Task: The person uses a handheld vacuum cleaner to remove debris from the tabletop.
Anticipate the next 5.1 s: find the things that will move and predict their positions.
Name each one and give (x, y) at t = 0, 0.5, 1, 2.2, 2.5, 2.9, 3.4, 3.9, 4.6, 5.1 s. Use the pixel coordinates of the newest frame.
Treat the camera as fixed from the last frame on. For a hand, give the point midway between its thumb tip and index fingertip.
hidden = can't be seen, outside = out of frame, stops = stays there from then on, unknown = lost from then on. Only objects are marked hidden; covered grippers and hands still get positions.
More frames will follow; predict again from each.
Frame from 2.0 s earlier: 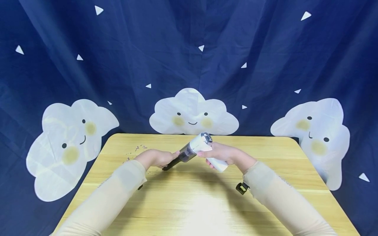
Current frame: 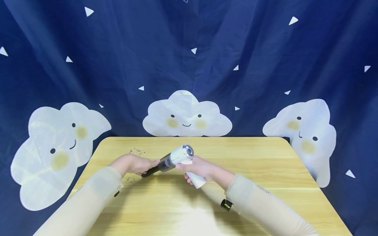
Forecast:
white handheld vacuum cleaner: (175, 158) (172, 160) (170, 161) (166, 161) (165, 161) (168, 159) (173, 154) (178, 151) (179, 149) (177, 148)
left hand: (157, 165) (153, 167) (151, 167) (147, 164) (145, 168) (150, 164) (156, 160) (161, 157) (161, 150) (160, 148)
right hand: (176, 168) (173, 170) (171, 172) (165, 171) (165, 172) (168, 169) (172, 164) (176, 161) (176, 158) (173, 157)

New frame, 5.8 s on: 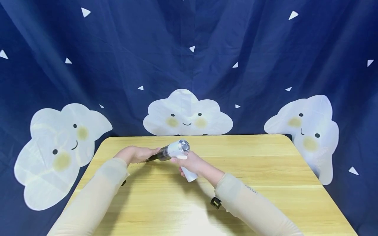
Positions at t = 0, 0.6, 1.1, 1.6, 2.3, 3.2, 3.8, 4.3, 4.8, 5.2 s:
white handheld vacuum cleaner: (173, 151) (166, 155) (162, 159) (163, 159) (172, 151) (171, 149) (169, 148) (169, 148) (167, 150) (165, 153)
left hand: (157, 153) (150, 157) (146, 163) (144, 163) (157, 155) (154, 149) (152, 146) (151, 147) (149, 150) (146, 152)
right hand: (171, 160) (164, 165) (160, 170) (160, 169) (170, 161) (166, 158) (165, 156) (164, 156) (161, 159) (160, 163)

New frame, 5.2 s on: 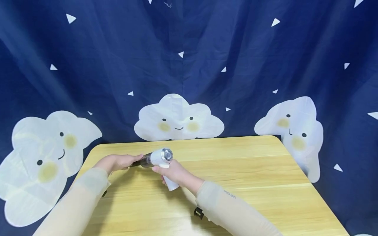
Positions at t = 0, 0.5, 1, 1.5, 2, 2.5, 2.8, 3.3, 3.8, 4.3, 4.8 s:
white handheld vacuum cleaner: (157, 158) (153, 163) (150, 166) (146, 169) (142, 172) (144, 170) (150, 165) (157, 156) (158, 153) (157, 149) (154, 148)
left hand: (138, 158) (135, 164) (132, 169) unknown
right hand: (152, 169) (149, 173) (145, 176) (142, 180) (138, 181) (141, 181) (146, 175) (153, 167) (153, 162) (151, 158) (147, 157)

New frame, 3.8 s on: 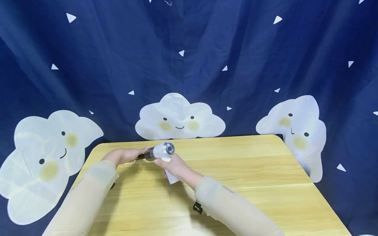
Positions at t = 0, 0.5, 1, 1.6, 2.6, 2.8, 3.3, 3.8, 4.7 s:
white handheld vacuum cleaner: (159, 152) (158, 149) (154, 147) (150, 149) (144, 152) (142, 153) (139, 155) (141, 151) (152, 143)
left hand: (143, 152) (141, 147) (138, 145) (135, 146) (130, 151) (128, 151) (125, 154) (128, 153) (142, 144)
right hand: (154, 162) (152, 158) (148, 156) (143, 158) (138, 161) (136, 162) (132, 165) (137, 163) (149, 152)

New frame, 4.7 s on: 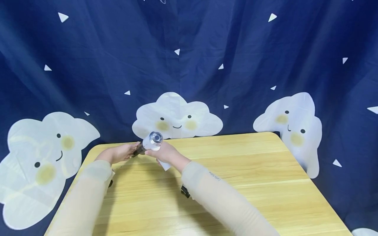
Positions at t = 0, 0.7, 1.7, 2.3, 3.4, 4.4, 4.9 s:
white handheld vacuum cleaner: (149, 143) (152, 143) (144, 151) (138, 156) (135, 160) (139, 157) (155, 147)
left hand: (139, 144) (143, 144) (130, 156) (122, 160) (116, 165) (119, 168) (138, 156)
right hand: (146, 153) (149, 152) (141, 162) (136, 168) (131, 172) (139, 168) (155, 158)

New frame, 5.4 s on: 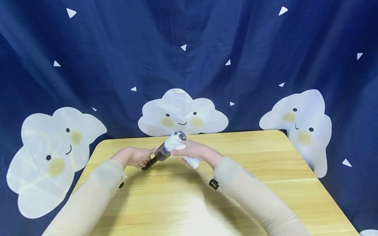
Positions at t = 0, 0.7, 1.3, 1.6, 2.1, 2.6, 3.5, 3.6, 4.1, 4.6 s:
white handheld vacuum cleaner: (171, 144) (183, 146) (193, 147) (195, 147) (198, 143) (204, 136) (222, 133) (224, 133) (231, 133) (230, 132)
left hand: (151, 156) (162, 162) (172, 168) (175, 170) (179, 164) (191, 150) (211, 144) (213, 144) (221, 145) (220, 144)
right hand: (170, 153) (186, 157) (198, 158) (201, 157) (205, 153) (209, 147) (232, 145) (234, 145) (240, 145) (239, 144)

